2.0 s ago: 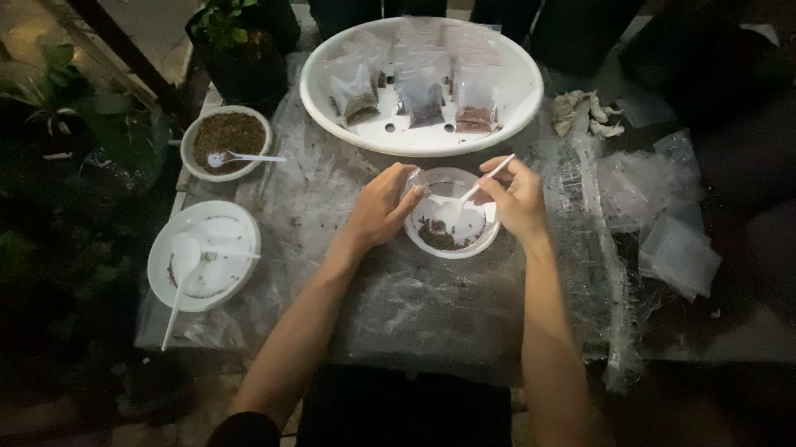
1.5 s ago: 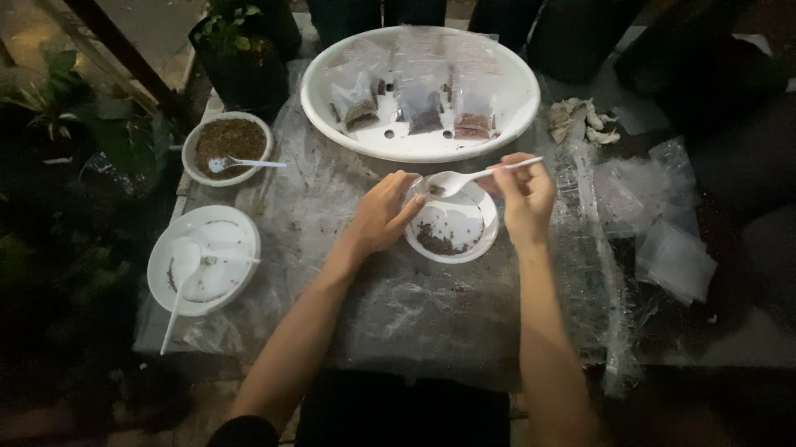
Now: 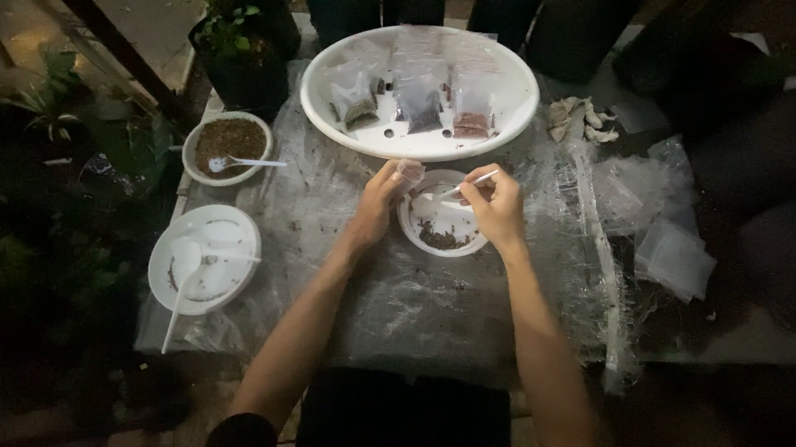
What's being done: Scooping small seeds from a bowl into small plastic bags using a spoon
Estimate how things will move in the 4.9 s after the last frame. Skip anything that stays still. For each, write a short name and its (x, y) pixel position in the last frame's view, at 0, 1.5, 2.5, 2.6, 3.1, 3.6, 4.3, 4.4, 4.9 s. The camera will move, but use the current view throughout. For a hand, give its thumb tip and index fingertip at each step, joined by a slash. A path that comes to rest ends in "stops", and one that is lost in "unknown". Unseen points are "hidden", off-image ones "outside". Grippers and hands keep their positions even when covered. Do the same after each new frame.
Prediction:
white plastic spoon: (458, 189) (497, 168) (475, 203) (472, 201) (485, 187) (478, 173) (491, 183) (487, 181) (465, 180)
left hand: (402, 170)/(418, 164) (415, 183)/(423, 174) (417, 185)/(424, 172) (416, 184)/(423, 173) (416, 184)/(424, 176) stops
right hand: (466, 183)/(468, 181) (511, 166)/(527, 147) (478, 193)/(477, 173) (474, 193)/(473, 173) (501, 175)/(507, 160) (491, 168)/(501, 157) (503, 177)/(505, 173) (500, 176)/(502, 173) (475, 174)/(477, 175)

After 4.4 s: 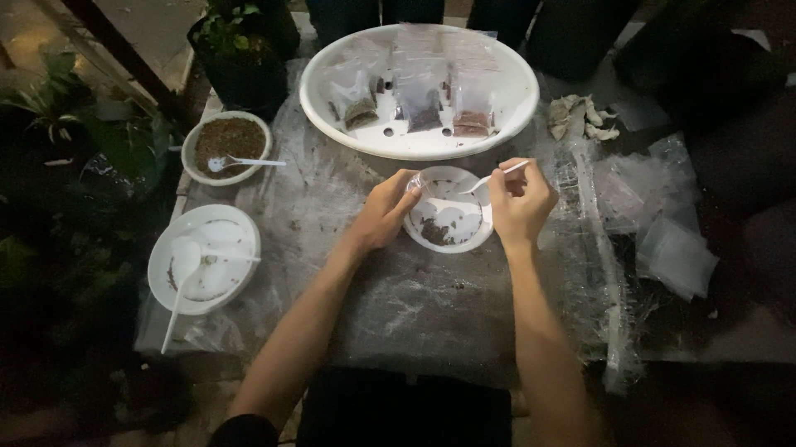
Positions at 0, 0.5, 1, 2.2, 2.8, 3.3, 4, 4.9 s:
white plastic spoon: (488, 179) (466, 178) (460, 188) (510, 177) (486, 178) (473, 176) (462, 187) (469, 196)
right hand: (501, 174)/(503, 171) (475, 172)/(477, 173) (464, 182)/(466, 179) (526, 172)/(530, 170) (497, 176)/(500, 174) (479, 173)/(481, 173) (464, 184)/(467, 181) (481, 184)/(483, 181)

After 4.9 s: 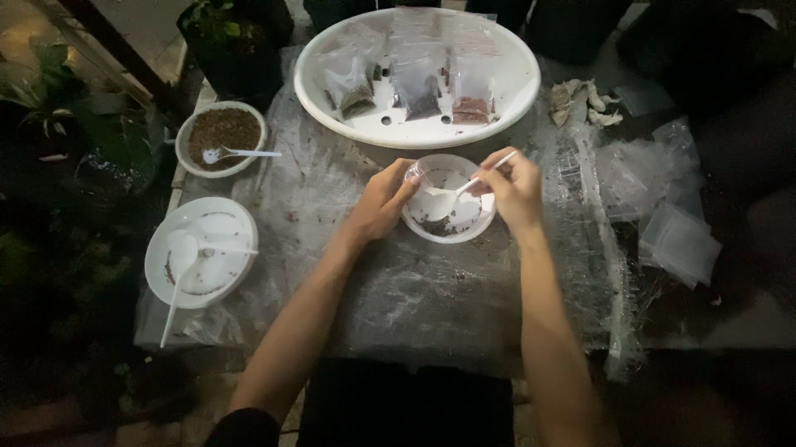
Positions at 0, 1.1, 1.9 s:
white plastic spoon: (469, 185) (489, 163) (455, 174)
right hand: (481, 173)/(483, 169) (510, 157)/(518, 153) (464, 168)/(469, 167)

